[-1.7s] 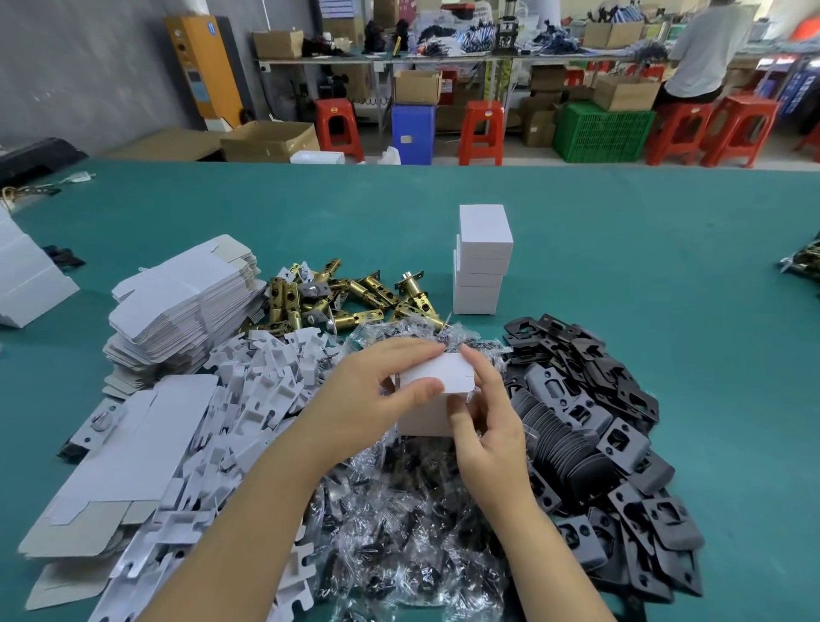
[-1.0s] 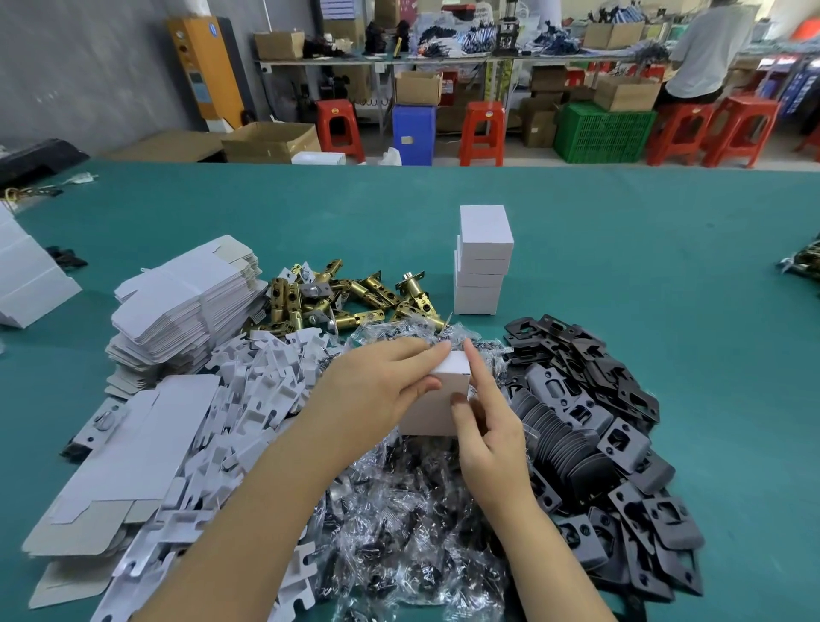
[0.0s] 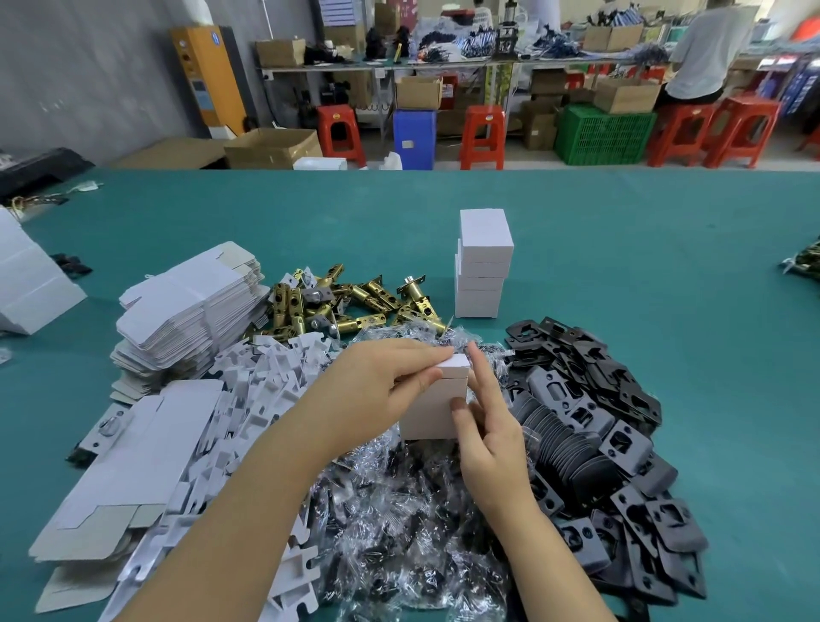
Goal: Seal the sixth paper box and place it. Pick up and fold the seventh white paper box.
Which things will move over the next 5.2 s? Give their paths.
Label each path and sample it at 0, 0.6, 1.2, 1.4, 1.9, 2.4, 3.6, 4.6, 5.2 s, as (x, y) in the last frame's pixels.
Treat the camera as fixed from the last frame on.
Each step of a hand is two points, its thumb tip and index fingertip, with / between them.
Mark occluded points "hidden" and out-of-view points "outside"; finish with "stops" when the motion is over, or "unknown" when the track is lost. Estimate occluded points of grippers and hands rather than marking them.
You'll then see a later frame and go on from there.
white paper box: (434, 401) (464, 382) (462, 382) (448, 395) (447, 238) (501, 230) (492, 216) stops
white paper box: (138, 455) (138, 455) (138, 455) (138, 455) (138, 455) (138, 455) (138, 455) (187, 401) (144, 418)
left hand: (435, 368)/(454, 339) (459, 396)/(454, 336) (460, 395)/(455, 332) (449, 381)/(460, 330) (430, 251)/(427, 234) (494, 260)/(489, 219) (493, 243)/(487, 207) (197, 420)/(191, 399) (185, 418)/(191, 409)
right hand: (455, 402)/(471, 343) (461, 408)/(468, 348) (458, 397)/(457, 360) (456, 399)/(452, 362) (465, 390)/(457, 370) (459, 392)/(445, 383) (454, 392)/(439, 386) (447, 403)/(435, 394) (446, 402)/(433, 396)

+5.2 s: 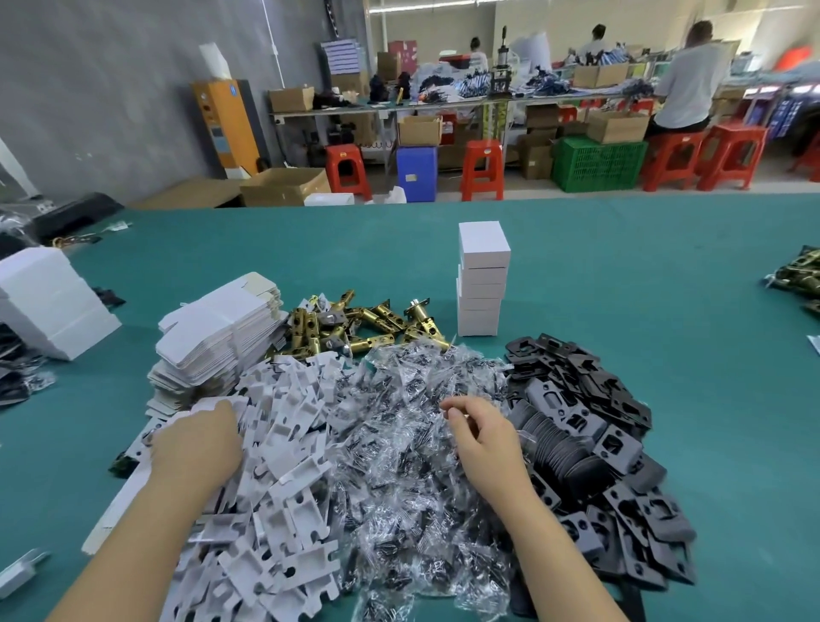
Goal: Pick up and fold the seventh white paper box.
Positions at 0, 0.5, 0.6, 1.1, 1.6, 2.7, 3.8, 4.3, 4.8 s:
white paper box: (179, 430) (330, 313) (373, 336) (468, 412) (465, 413) (439, 440) (427, 450) (429, 453) (434, 460)
left hand: (216, 428)/(221, 421) (299, 336)/(318, 308) (351, 329)/(364, 295) (454, 387)/(430, 331) (463, 415)/(437, 351) (423, 398)/(426, 384) (411, 389)/(400, 360) (411, 399)/(421, 382) (411, 401)/(419, 391)
right hand: (450, 410)/(439, 405) (452, 410)/(440, 403) (455, 406)/(441, 404) (497, 375)/(451, 378) (477, 379)/(428, 395) (445, 415)/(433, 404) (450, 420)/(445, 397) (451, 418)/(444, 391) (453, 407)/(443, 385)

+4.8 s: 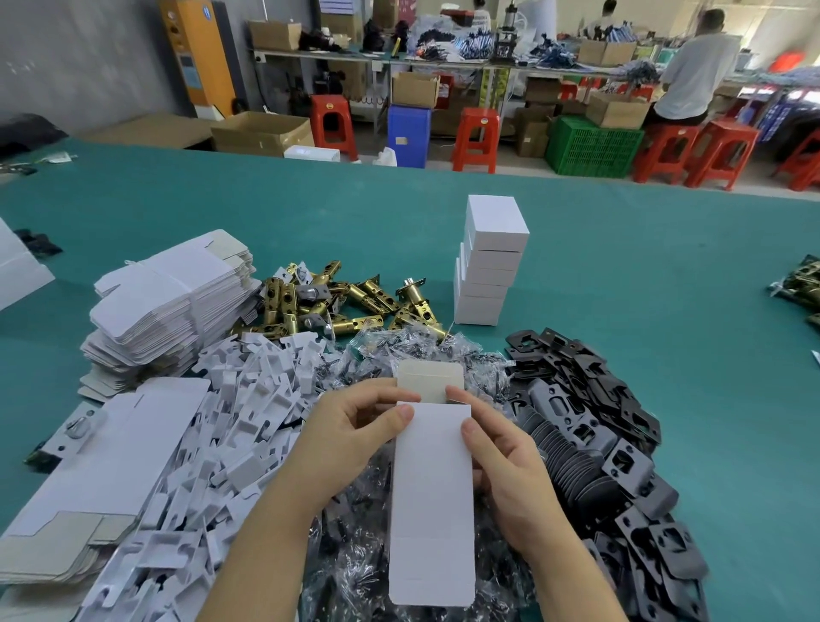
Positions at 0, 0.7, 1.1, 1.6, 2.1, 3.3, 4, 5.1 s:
white paper box: (433, 481) (438, 495) (427, 500) (431, 499) (421, 485) (423, 488) (428, 507) (439, 387)
left hand: (410, 408)/(418, 396) (413, 414)/(422, 398) (419, 396)/(412, 420) (420, 413)/(428, 400) (397, 392)/(406, 381) (397, 392)/(408, 389) (418, 425)/(432, 409) (426, 431)/(430, 391)
right hand: (460, 419)/(447, 390) (457, 422)/(450, 403) (441, 440)/(433, 417) (444, 433)/(442, 396) (426, 457)/(436, 390) (426, 456)/(437, 388) (424, 461)/(433, 416) (464, 411)/(454, 382)

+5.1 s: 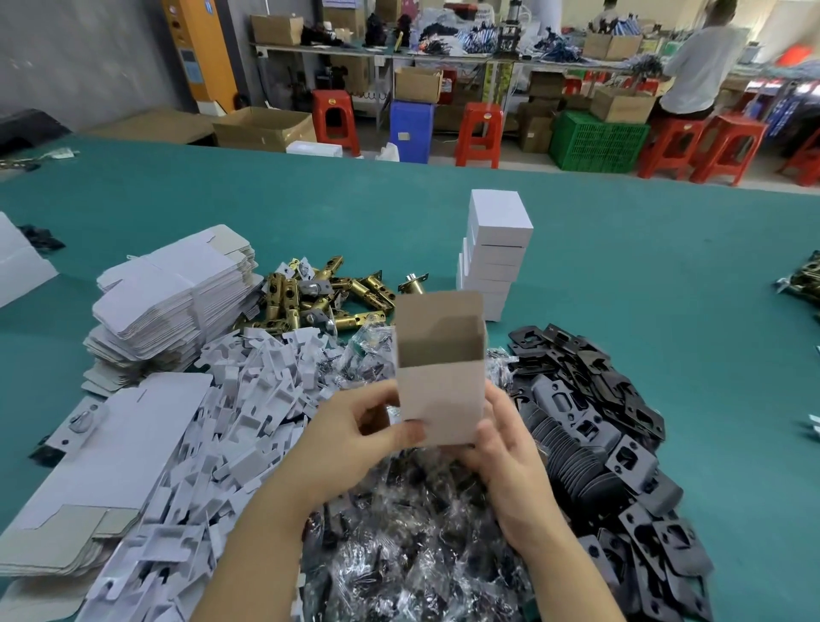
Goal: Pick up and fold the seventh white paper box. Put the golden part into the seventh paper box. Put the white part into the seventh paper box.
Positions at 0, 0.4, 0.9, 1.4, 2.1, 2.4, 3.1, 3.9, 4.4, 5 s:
white paper box: (441, 382) (462, 393) (465, 392) (463, 391) (453, 396) (451, 402) (464, 401) (448, 405) stops
golden metal latch: (360, 321) (360, 321) (382, 308) (374, 315) (409, 235) (448, 296) (449, 329) hidden hidden hidden
white plastic part: hidden hidden hidden hidden hidden hidden hidden hidden (294, 392) (443, 343)
left hand: (428, 426)/(432, 386) (427, 405)/(426, 395) (361, 304)/(381, 295) (352, 318)/(364, 311) (413, 229)/(400, 195) (451, 289)/(452, 263) (475, 344)/(468, 344) (315, 381)/(306, 365) (296, 377)/(299, 382) (430, 327)/(443, 334)
right hand: (466, 406)/(456, 377) (451, 414)/(454, 387) (465, 410)/(461, 387) (463, 406)/(456, 390) (450, 414)/(453, 390) (452, 417)/(446, 393) (468, 412)/(463, 381) (456, 425)/(460, 387) (449, 427)/(464, 389) (456, 413)/(456, 381)

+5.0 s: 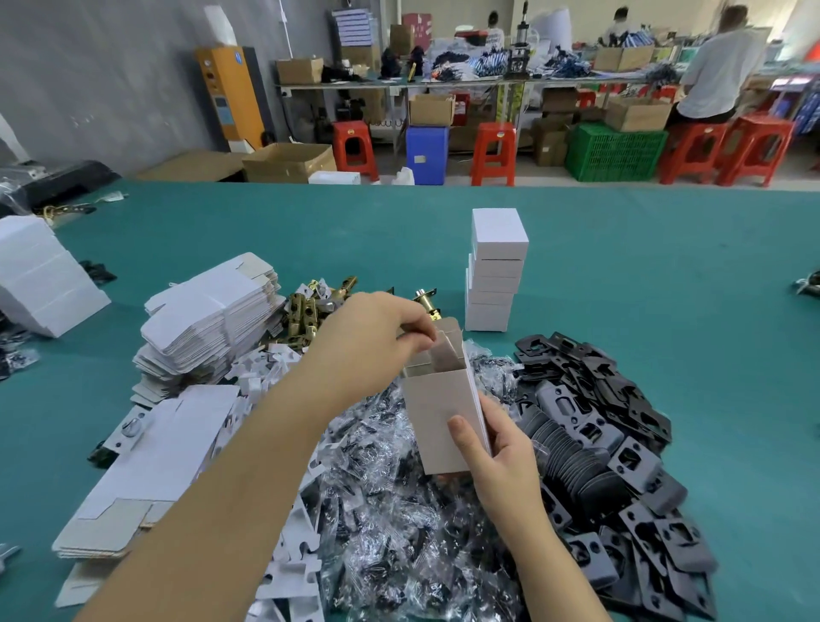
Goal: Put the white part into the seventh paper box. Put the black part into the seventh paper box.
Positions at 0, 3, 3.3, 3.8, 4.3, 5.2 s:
white paper box: (445, 409) (436, 450) (440, 423) (437, 407) (438, 407) (445, 408)
black strike plate: hidden (520, 355) (460, 342) (387, 312) (401, 323) (450, 366)
left hand: (428, 335)/(439, 340) (498, 344)/(500, 357) (452, 338)/(453, 339) (373, 310)/(386, 313) (374, 324)/(378, 312) (435, 354)/(448, 370)
right hand: (452, 412)/(453, 383) (444, 413)/(443, 408) (450, 412)/(443, 396) (450, 412)/(445, 394) (449, 415)/(447, 395) (455, 412)/(449, 388)

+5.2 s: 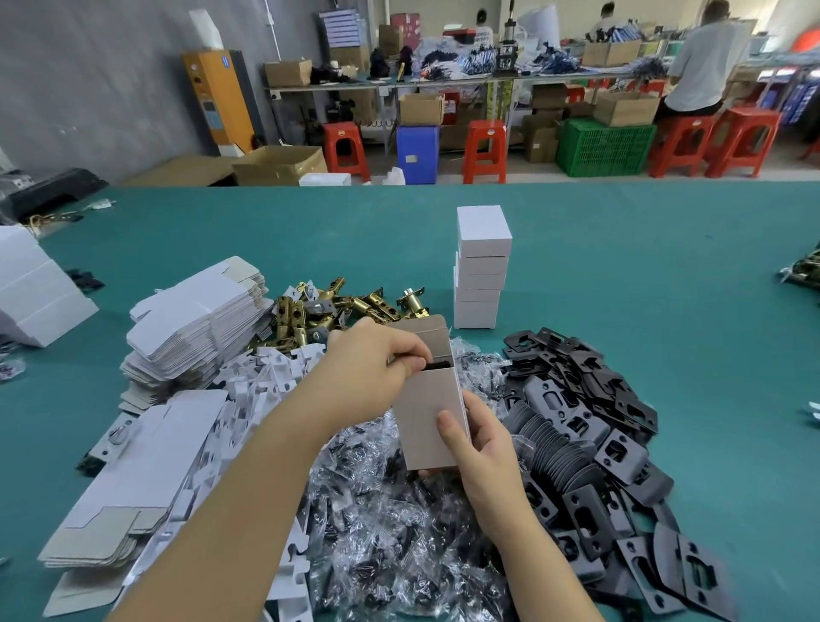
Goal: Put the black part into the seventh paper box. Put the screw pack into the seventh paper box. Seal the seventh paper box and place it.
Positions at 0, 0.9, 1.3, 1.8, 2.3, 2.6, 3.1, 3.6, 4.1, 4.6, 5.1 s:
white paper box: (429, 407) (452, 393) (455, 391) (454, 390) (434, 398) (436, 402) (440, 402) (440, 405) (435, 399) (433, 406) (434, 407)
clear bag of screws: hidden hidden hidden (400, 362) (413, 313) (439, 355) hidden hidden hidden hidden hidden
left hand: (418, 353)/(430, 368) (362, 405)/(363, 397) (364, 384)/(418, 349) (401, 355)/(404, 362) (407, 310)/(412, 310) (448, 331)/(450, 338) (445, 346)/(463, 351) (447, 347)/(468, 339) (408, 385)/(397, 331) (408, 393)/(400, 351) (411, 388)/(420, 354)
right hand: (439, 410)/(434, 386) (460, 393)/(451, 382) (463, 393)/(457, 379) (459, 393)/(455, 380) (443, 404)/(442, 379) (444, 404)/(440, 379) (448, 404)/(442, 381) (445, 404)/(440, 379) (443, 409)/(437, 386) (450, 413)/(472, 362) (455, 414)/(453, 378)

